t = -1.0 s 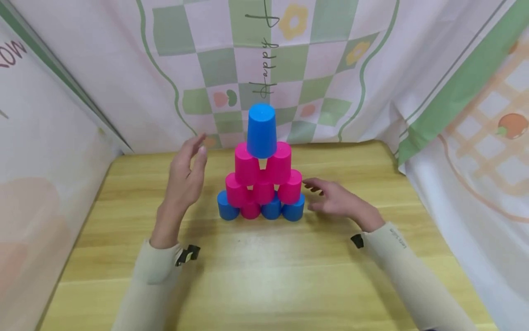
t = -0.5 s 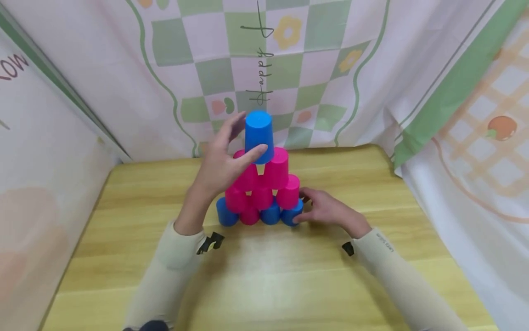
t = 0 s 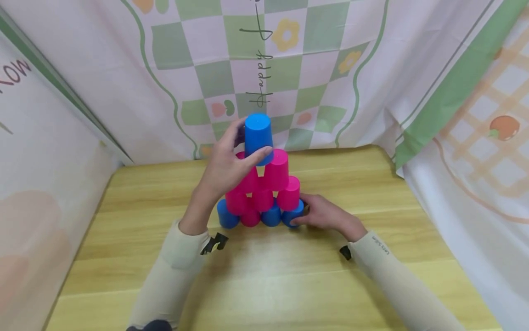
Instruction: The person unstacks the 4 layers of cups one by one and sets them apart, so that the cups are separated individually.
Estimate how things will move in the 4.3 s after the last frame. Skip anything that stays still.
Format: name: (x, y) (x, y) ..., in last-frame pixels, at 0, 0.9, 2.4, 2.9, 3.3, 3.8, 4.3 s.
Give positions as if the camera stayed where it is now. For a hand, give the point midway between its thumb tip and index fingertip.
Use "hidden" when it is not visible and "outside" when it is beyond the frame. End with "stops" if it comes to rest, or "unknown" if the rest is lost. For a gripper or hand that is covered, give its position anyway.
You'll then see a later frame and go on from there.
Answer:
blue plastic cup: (259, 139) (194, 134) (127, 195) (122, 198) stops
left hand: (273, 135) (209, 130) (137, 190) (132, 195) (131, 194) (134, 178) (161, 166)

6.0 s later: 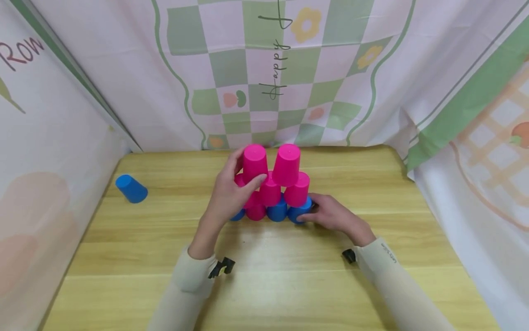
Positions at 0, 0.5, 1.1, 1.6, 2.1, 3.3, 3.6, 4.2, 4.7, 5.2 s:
pink plastic cup: (255, 165) (253, 164) (241, 163) (222, 163) (198, 165) (155, 182) stops
left hand: (269, 162) (266, 162) (253, 159) (234, 160) (209, 160) (165, 178) (163, 179) (163, 179) (159, 174) (166, 161)

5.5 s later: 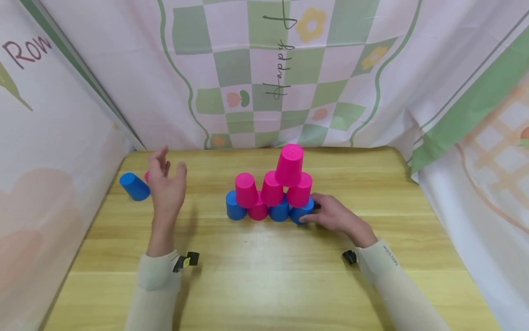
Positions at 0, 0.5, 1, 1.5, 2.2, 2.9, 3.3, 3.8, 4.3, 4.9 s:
pink plastic cup: (289, 165) (289, 165) (289, 165) (289, 165) (289, 165) (273, 163) (242, 157) (208, 154) (188, 162) (179, 172)
left hand: (187, 155) (227, 147) (278, 155) (305, 159) (307, 159) (289, 160) (254, 154) (220, 149) (198, 155) (189, 165)

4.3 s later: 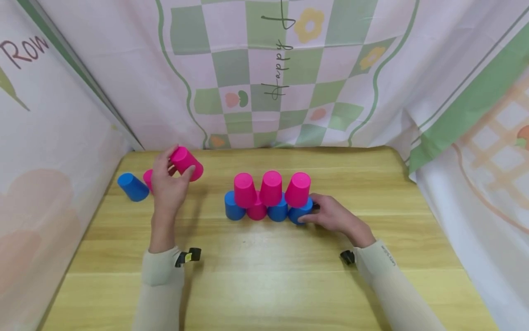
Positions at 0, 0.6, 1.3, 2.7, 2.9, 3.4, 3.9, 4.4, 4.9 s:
pink plastic cup: (187, 163) (178, 172) stops
left hand: (197, 155) (188, 165) (187, 171) (215, 161) (223, 164) (255, 178) (259, 183) (260, 181) (252, 182)

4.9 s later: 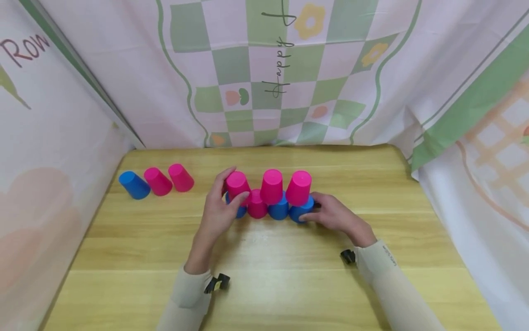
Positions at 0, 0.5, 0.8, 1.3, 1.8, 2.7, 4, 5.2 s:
pink plastic cup: (238, 188) (222, 185) (202, 183) (190, 181) (197, 178) (202, 178) stops
left hand: (253, 180) (236, 177) (215, 174) (200, 172) (206, 170) (212, 169) (217, 162) (285, 180)

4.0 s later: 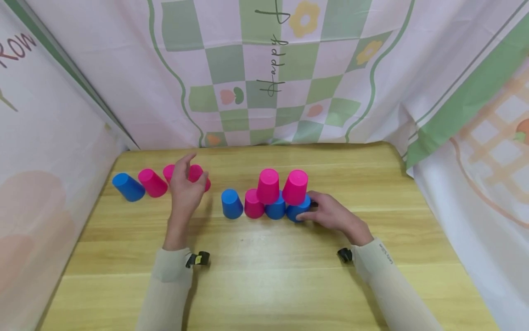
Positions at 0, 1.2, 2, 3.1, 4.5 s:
pink plastic cup: (268, 187) (268, 186) (262, 183) (202, 179) (128, 205)
left hand: (213, 162) (281, 180) (274, 177) (213, 172) (134, 197)

